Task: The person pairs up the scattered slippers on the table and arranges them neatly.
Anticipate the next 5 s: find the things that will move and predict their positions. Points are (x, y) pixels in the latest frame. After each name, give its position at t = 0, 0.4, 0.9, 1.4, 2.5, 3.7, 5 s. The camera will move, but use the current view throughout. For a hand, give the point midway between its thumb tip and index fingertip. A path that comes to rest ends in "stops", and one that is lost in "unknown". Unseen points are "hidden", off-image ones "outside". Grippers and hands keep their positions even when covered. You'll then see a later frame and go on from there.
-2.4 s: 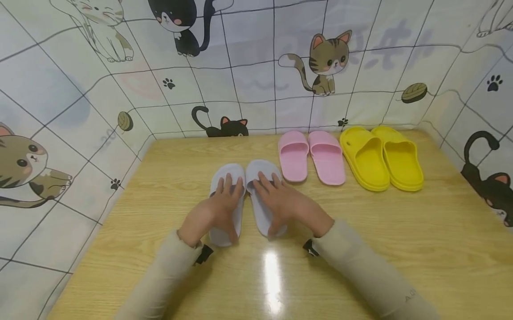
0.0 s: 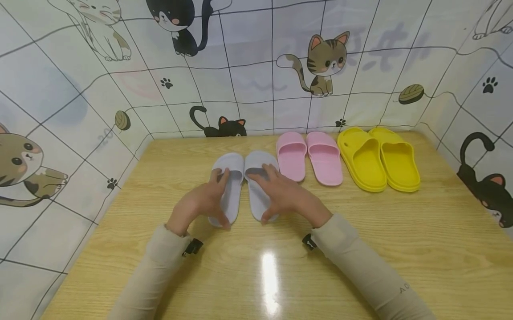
light gray slipper: (226, 188) (227, 184) (228, 182) (228, 179) (228, 175) (229, 167) (229, 163)
light gray slipper: (262, 185) (262, 182) (263, 178) (263, 176) (262, 172) (262, 167) (262, 163)
right hand: (258, 198) (258, 194) (262, 201) (262, 203) (262, 195) (263, 189) (260, 194)

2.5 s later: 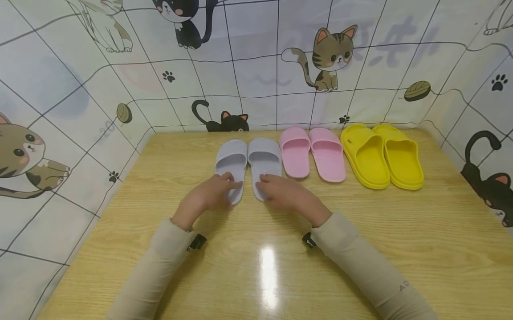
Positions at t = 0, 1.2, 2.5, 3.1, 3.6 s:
light gray slipper: (231, 171) (232, 163) (231, 158) stops
light gray slipper: (265, 168) (265, 163) (265, 158) stops

